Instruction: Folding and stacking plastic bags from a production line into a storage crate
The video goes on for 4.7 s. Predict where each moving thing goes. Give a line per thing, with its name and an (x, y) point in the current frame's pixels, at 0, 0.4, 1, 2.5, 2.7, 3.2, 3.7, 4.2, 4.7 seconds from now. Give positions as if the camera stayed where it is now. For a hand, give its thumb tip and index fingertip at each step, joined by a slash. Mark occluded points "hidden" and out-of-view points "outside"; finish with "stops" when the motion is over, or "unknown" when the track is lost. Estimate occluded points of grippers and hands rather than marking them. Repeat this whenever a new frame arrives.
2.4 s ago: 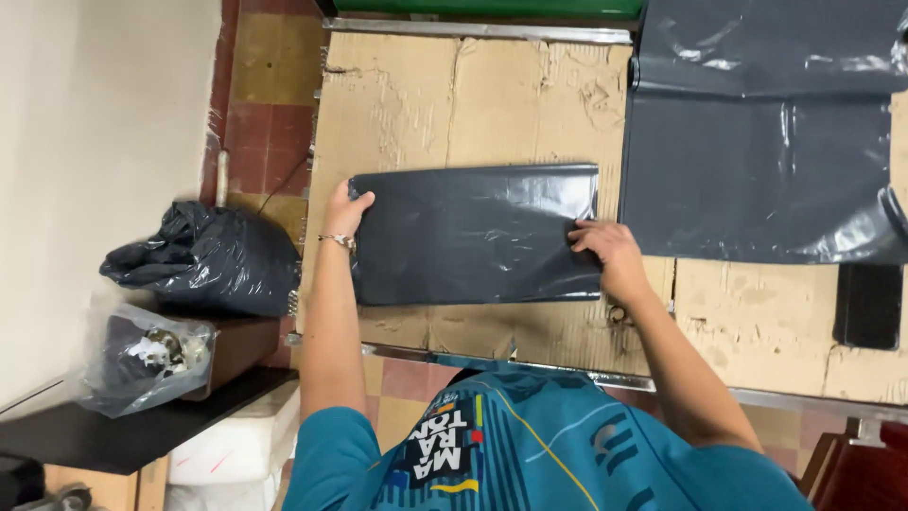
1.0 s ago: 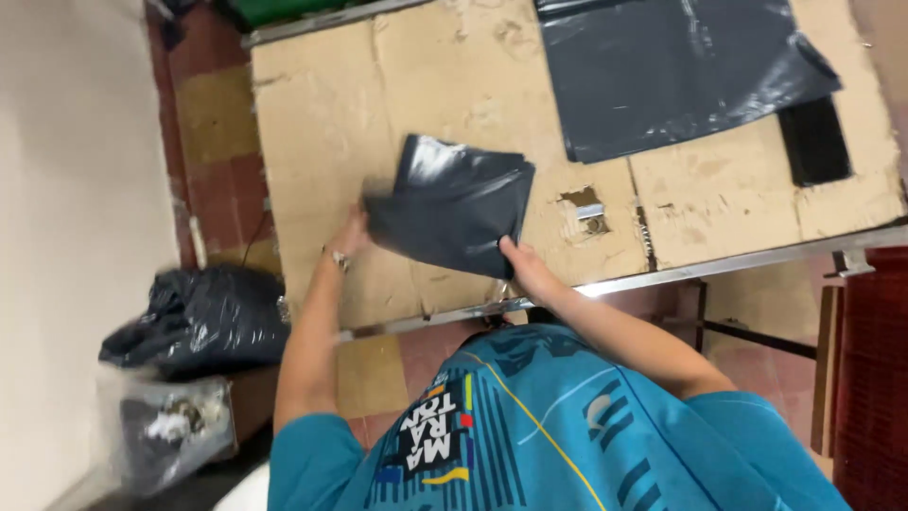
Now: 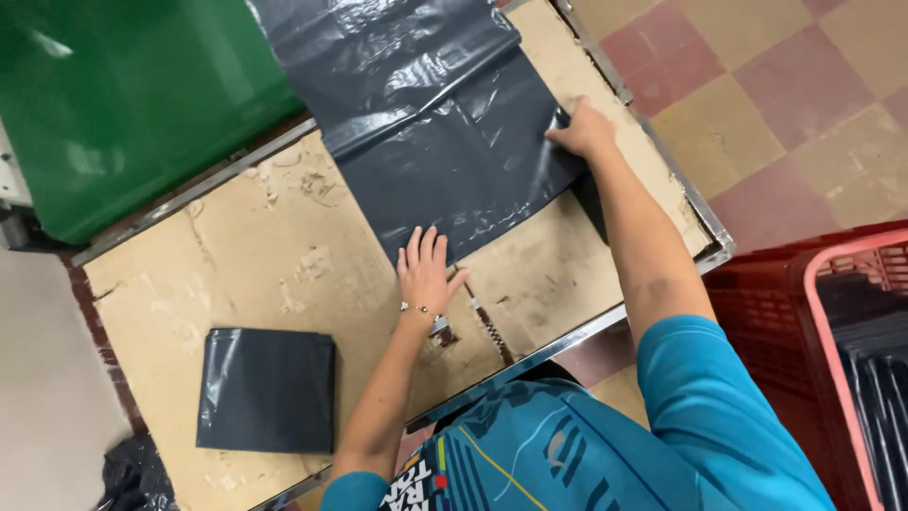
black plastic bag: (418, 92) (428, 90) (418, 359) (407, 223) (410, 224) (432, 289) (444, 292) (468, 299) (521, 276)
left hand: (467, 269)/(444, 240) (442, 259)/(429, 240) outside (397, 251)/(376, 237) (390, 247)/(386, 242) (310, 272)/(339, 267) (351, 314)/(312, 302) (482, 395)/(479, 390) (454, 267)/(444, 269)
right hand: (546, 134)/(578, 108) (531, 89)/(523, 76) (649, 362)/(635, 355) (441, 128)/(463, 109) (421, 108)/(441, 84) (530, 279)/(522, 279) (568, 296)/(549, 274) (458, 395)/(454, 365) (558, 316)/(551, 321)

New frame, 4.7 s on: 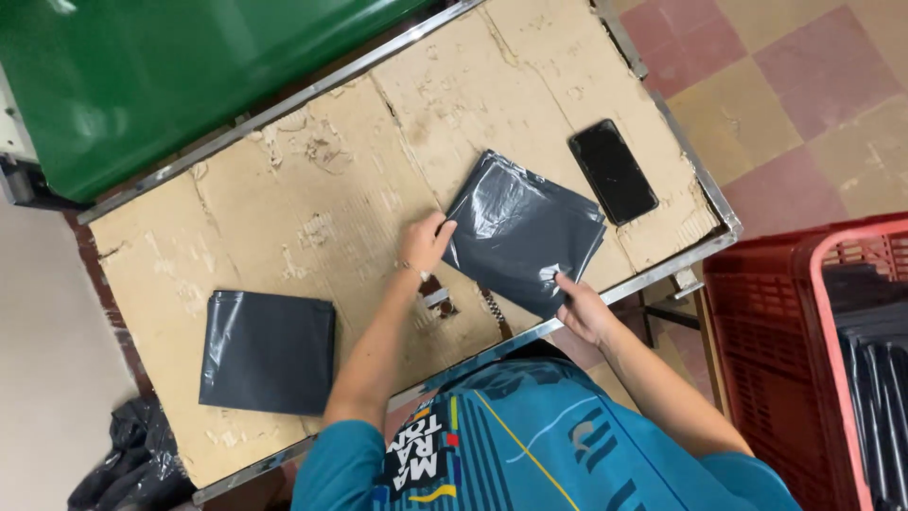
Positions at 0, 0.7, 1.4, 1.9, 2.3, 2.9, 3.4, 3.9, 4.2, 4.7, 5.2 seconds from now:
black plastic bag: (522, 233) (509, 240) (256, 347) (239, 350) (252, 403) (776, 509) outside outside hidden hidden hidden
left hand: (455, 223)/(446, 225) (429, 281)/(423, 273) (206, 347)/(191, 349) (243, 330)/(191, 319) (235, 385)/(230, 365) (516, 494)/(523, 474) outside/(640, 488) (549, 500)/(549, 472) (408, 479)/(401, 460) (281, 328)/(282, 320) (217, 173)/(225, 174)
right hand: (557, 275)/(550, 281) (538, 265)/(552, 263) (312, 358)/(321, 344) (272, 415)/(247, 385) (284, 389)/(286, 325) outside outside outside (563, 371)/(584, 334) (417, 231)/(422, 214) (379, 90)/(386, 88)

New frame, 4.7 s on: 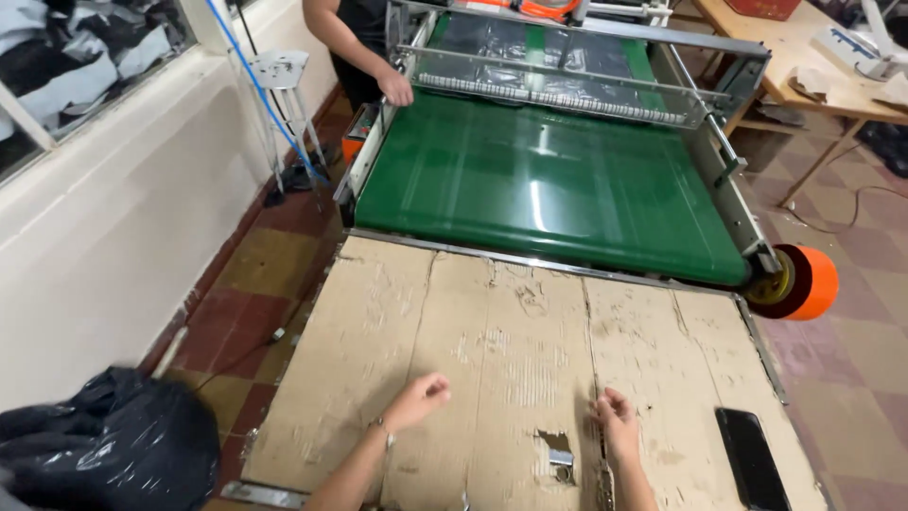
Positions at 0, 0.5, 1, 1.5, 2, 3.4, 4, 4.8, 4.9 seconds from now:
black plastic bag: (485, 54) (485, 54) (505, 139) (409, 208) (362, 343) (416, 323) (409, 369) (408, 389) (409, 390)
black plastic bag: (593, 68) (593, 68) (629, 171) (634, 267) stops
left hand: (448, 395)/(450, 390) (465, 270)/(464, 274) (439, 242)/(446, 253) (398, 394)/(398, 364) (387, 394)/(378, 376) (462, 354)/(455, 337) (340, 332)/(368, 335) (405, 373)/(376, 335) (420, 377)/(402, 337)
right hand: (599, 398)/(604, 390) (611, 297)/(607, 298) (623, 278)/(617, 282) (510, 380)/(540, 345) (530, 435)/(526, 433) (494, 285)/(505, 258) (526, 421)/(511, 410) (422, 390)/(422, 363) (434, 384)/(434, 358)

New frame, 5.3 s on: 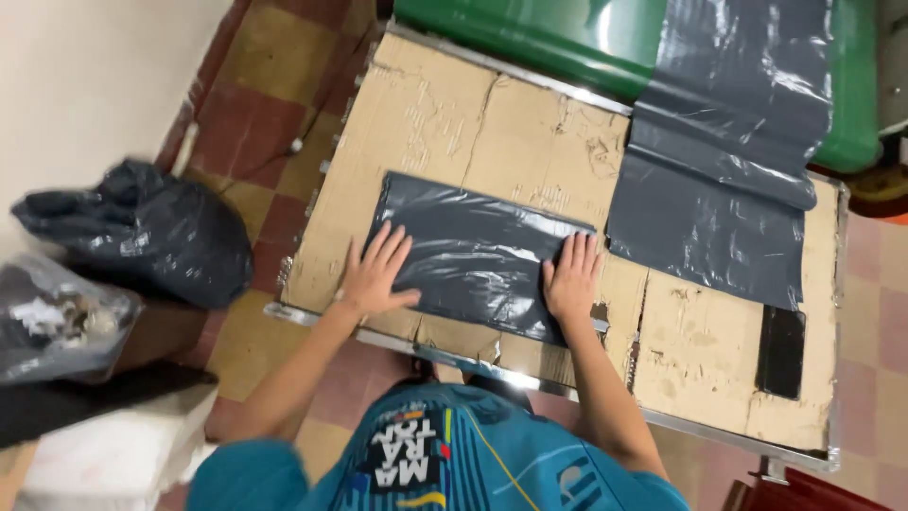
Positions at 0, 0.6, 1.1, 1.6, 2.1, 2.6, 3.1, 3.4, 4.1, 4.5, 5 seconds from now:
black plastic bag: (480, 258) (501, 277) (466, 272) (475, 250) stops
black plastic bag: (726, 128) (726, 128) (726, 128) (720, 147) (731, 130) (749, 260) (734, 309) (657, 251) (624, 231) (645, 248) (629, 285)
left hand: (420, 298)/(414, 244) (431, 253)/(437, 265) (445, 223)/(430, 203) (657, 279)/(664, 240) (651, 245)/(658, 222) (638, 358)/(634, 357) (701, 356)/(692, 344) (644, 85)/(683, 117) (631, 191)/(633, 165) (610, 193)/(621, 204) (571, 213)/(557, 195)
right hand: (534, 266)/(554, 236) (505, 319)/(496, 331) (678, 299)/(683, 294) (756, 263)/(794, 269) (848, 217)/(878, 199) (872, 430)/(874, 405) outside (849, 238)/(869, 235) (727, 182)/(756, 180) (786, 209)/(798, 207) (743, 350)/(736, 339)

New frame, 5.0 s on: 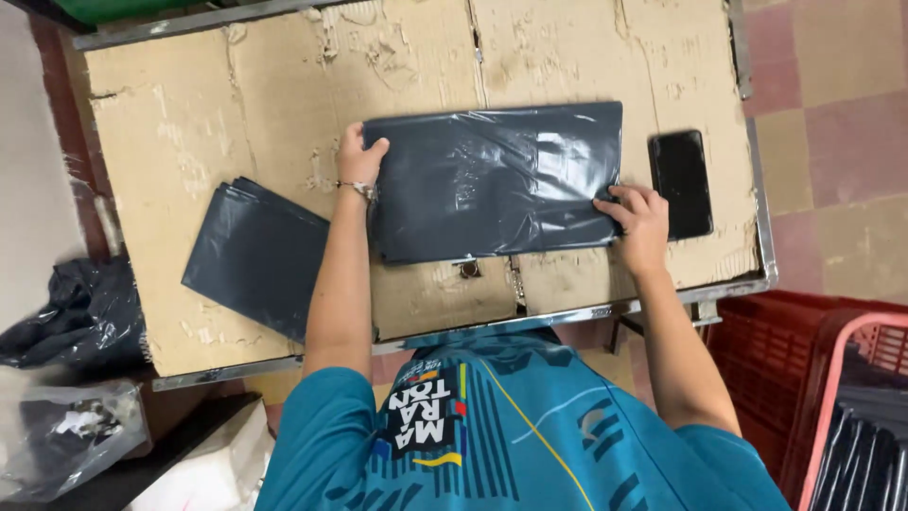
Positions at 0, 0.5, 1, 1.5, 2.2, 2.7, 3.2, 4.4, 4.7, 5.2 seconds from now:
black plastic bag: (497, 182) (516, 191) (570, 200) (584, 196) (267, 260) (246, 274) (241, 270) outside outside outside
left hand: (389, 140)/(368, 126) (468, 277)/(460, 275) (501, 151)/(495, 164) (532, 165)/(514, 149) (201, 256)/(170, 257) (213, 241)/(180, 228) (250, 242)/(207, 214) outside/(713, 507) outside/(692, 489) (612, 467)/(627, 437)
right hand: (608, 214)/(593, 206) (489, 286)/(478, 243) (592, 252)/(579, 254) (612, 255)/(591, 252) (370, 267)/(371, 262) (329, 279)/(341, 261) (269, 349)/(253, 297) outside outside outside

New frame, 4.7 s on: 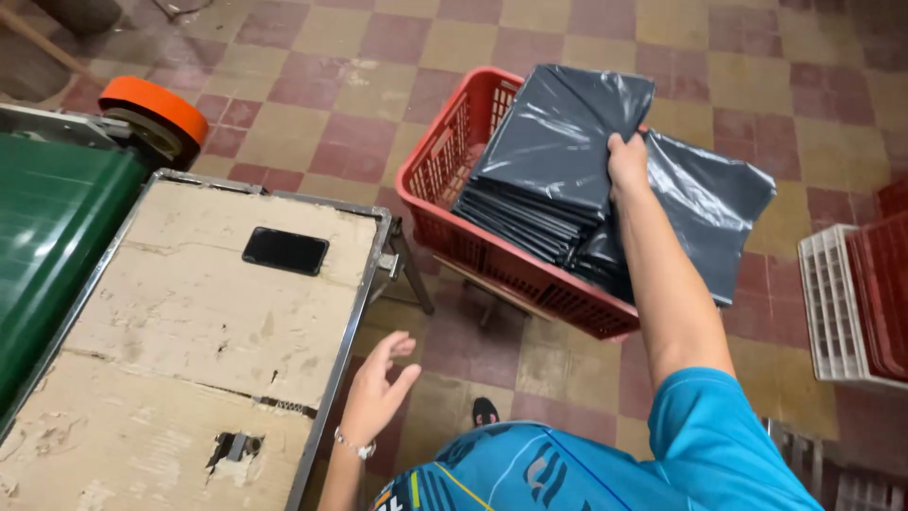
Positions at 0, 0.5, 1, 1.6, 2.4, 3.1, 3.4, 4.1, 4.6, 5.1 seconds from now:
black plastic bag: (565, 139) (559, 138) (455, 236) hidden hidden hidden hidden hidden hidden hidden
black plastic bag: hidden hidden hidden outside outside outside outside outside (33, 327) (33, 327)
left hand: (415, 369)/(406, 335) (389, 390)/(380, 364) (302, 471)/(288, 451) outside outside outside outside outside outside outside
right hand: (613, 136)/(611, 125) (598, 137)/(621, 119) (326, 300)/(311, 259) (209, 419)/(207, 382) (216, 418)/(211, 382) (202, 386)/(209, 370) (119, 363)/(119, 357) (41, 323)/(69, 329) (145, 510)/(109, 468) outside

